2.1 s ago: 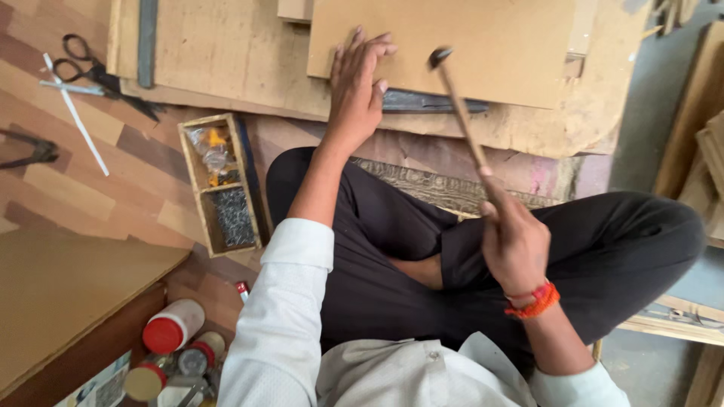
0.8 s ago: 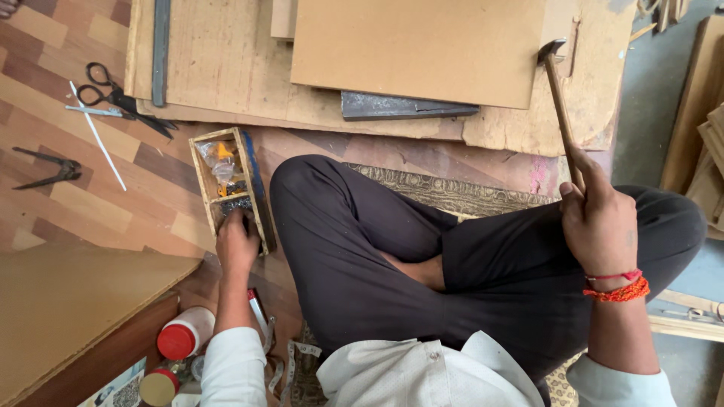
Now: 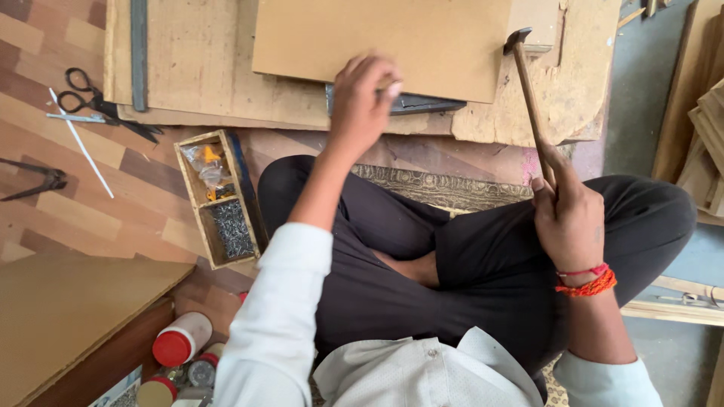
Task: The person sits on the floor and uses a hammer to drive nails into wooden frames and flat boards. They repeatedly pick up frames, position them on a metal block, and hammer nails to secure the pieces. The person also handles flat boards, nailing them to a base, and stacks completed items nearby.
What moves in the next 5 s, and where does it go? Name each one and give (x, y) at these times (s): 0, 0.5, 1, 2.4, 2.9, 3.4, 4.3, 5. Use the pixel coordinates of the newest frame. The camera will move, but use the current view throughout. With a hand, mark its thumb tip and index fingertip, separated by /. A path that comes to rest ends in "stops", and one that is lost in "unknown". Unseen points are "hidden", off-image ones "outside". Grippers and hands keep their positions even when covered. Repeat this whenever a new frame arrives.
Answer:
wooden-handled hammer: (533, 110) (458, 140) (543, 158) (452, 165) (473, 144) (474, 143) (479, 136) (492, 153)
flat tan board panel: (382, 36) (387, 30) (386, 30) (341, 6) (335, 16) (335, 16) (332, 40) (331, 38)
left hand: (396, 84)/(392, 81) (410, 93)/(405, 89) (391, 82)/(404, 67) (240, 91)/(216, 78) (239, 232)/(237, 217) (221, 207)/(218, 208) (421, 92)/(418, 90) (401, 92)/(419, 61)
right hand: (537, 180)/(548, 142) (484, 214)/(484, 184) (498, 217)/(505, 189) (465, 229)/(468, 193) (488, 214)/(494, 180) (491, 211)/(493, 178) (489, 212)/(496, 181) (489, 221)/(496, 191)

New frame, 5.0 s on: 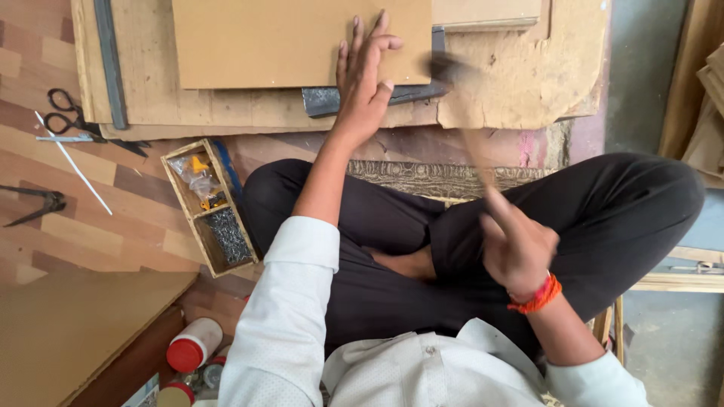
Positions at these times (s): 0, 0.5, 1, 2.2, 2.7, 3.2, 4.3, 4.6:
wooden-handled hammer: (475, 147) (457, 138) (440, 221) (441, 268) stops
flat tan board panel: (303, 34) (305, 26) (303, 6) outside (552, 162) hidden hidden hidden
left hand: (385, 81)/(398, 48) (384, 81)/(399, 33) (399, 76)/(391, 23) (276, 155)/(269, 129) (345, 237)/(367, 211) (380, 190)/(390, 177) (346, 194)/(354, 186) (311, 193)/(317, 193)
right hand: (481, 213)/(484, 183) (481, 213)/(486, 186) (459, 270)/(454, 233) (451, 136)/(468, 76) (662, 217)/(677, 198) unknown

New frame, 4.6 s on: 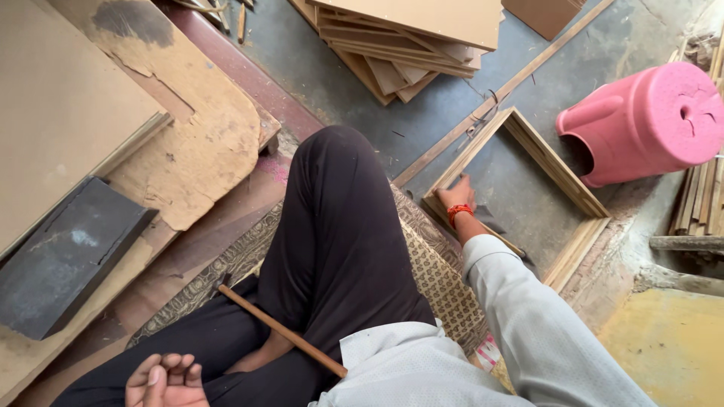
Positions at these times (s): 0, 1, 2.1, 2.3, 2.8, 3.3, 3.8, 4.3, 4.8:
thin rectangular wooden frame: (518, 203) (501, 203) hidden hidden hidden hidden outside outside outside
left hand: (154, 370)/(158, 364) (148, 377)/(150, 374) (177, 318)/(176, 307) (200, 269)/(196, 243) (0, 314)/(30, 257) outside outside outside outside
right hand: (432, 185)/(462, 168) (448, 181)/(462, 173) unknown

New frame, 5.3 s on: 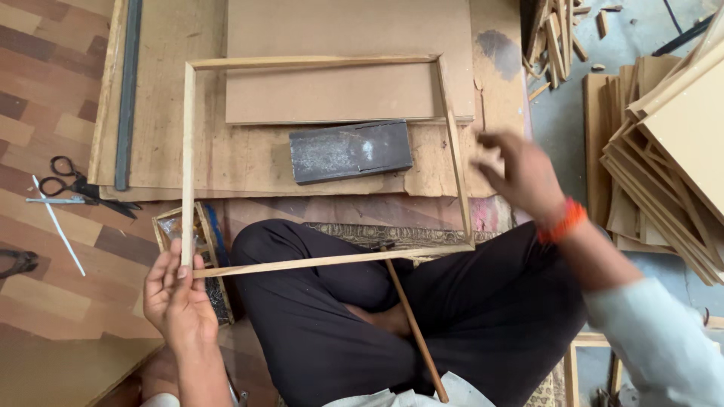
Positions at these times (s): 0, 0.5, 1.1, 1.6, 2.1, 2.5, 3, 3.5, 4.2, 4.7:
wooden-handled hammer: (413, 321) (413, 321) (413, 321) (413, 321) (413, 321) (413, 321) (413, 321) (413, 321) (413, 307) (394, 208)
thin rectangular wooden frame: (326, 161) (336, 167) (323, 141) (289, 171) (279, 151) (293, 152) outside outside (344, 52) (372, 63)
left hand: (184, 268)/(166, 255) (198, 282)/(181, 270) (180, 275)/(143, 260) (60, 315)/(80, 270) (54, 310)/(77, 270) (59, 310)/(76, 283) outside (178, 2)/outside (273, 184)/(279, 136) (292, 147)/(291, 121)
right hand: (473, 164)/(479, 136) (446, 79)/(441, 63) unknown

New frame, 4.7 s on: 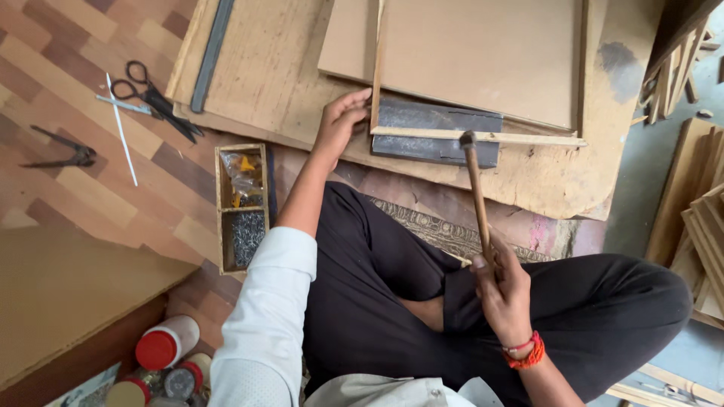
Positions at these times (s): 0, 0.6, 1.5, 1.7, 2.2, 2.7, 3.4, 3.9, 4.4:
wooden-handled hammer: (480, 206) (441, 172) (645, 132) (612, 142) (504, 130) (458, 141) (434, 173) (437, 209) (468, 309)
thin rectangular wooden frame: (481, 45) (500, 59) (490, 43) (471, 44) (407, 40) (382, 49) (393, 59) (388, 49) (387, 72)
left hand: (368, 112)/(373, 85) (400, 112)/(395, 80) (373, 118)/(366, 116) (339, 113)/(341, 114) (356, 117)/(347, 111) (371, 103)/(334, 88) (375, 102)/(338, 84) (370, 103)/(331, 82) (281, 120)/(272, 96)
right hand: (473, 256)/(483, 225) (467, 225)/(464, 195) (598, 144)/(608, 145) (568, 167)/(579, 165) (453, 165)/(469, 167) (460, 195)/(467, 174) (461, 219)/(453, 189) (458, 262)/(454, 224) (538, 191)/(545, 165)

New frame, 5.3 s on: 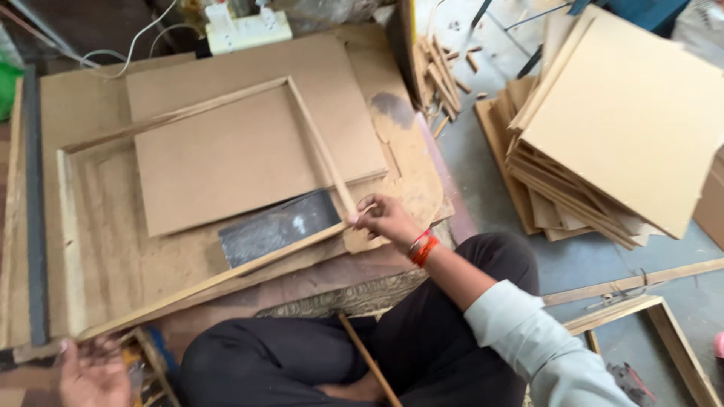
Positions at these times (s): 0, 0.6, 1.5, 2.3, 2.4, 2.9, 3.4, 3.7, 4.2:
wooden-handled hammer: (369, 360) (369, 360) (369, 378) (318, 239) (314, 262) (374, 361) (383, 367) stops
thin rectangular wooden frame: (198, 203) (201, 193) (169, 191) (176, 208) (174, 205) (182, 180) (264, 165) (264, 165) (281, 165)
left hand: (63, 335)/(72, 331) (77, 318)/(80, 324) (194, 237)/(170, 243) (195, 232)/(171, 237) (196, 232)/(173, 238) (224, 232)/(201, 238) (296, 240)/(305, 243) (243, 266)/(224, 268) (241, 233)/(255, 233)
right hand: (356, 218)/(361, 210) (359, 220)/(366, 208) (369, 388)/(344, 335) (367, 283)/(353, 253) (364, 282)/(349, 253) (392, 369)/(377, 346) (400, 258)/(391, 238) (359, 232)/(362, 212) (368, 211)/(370, 199)

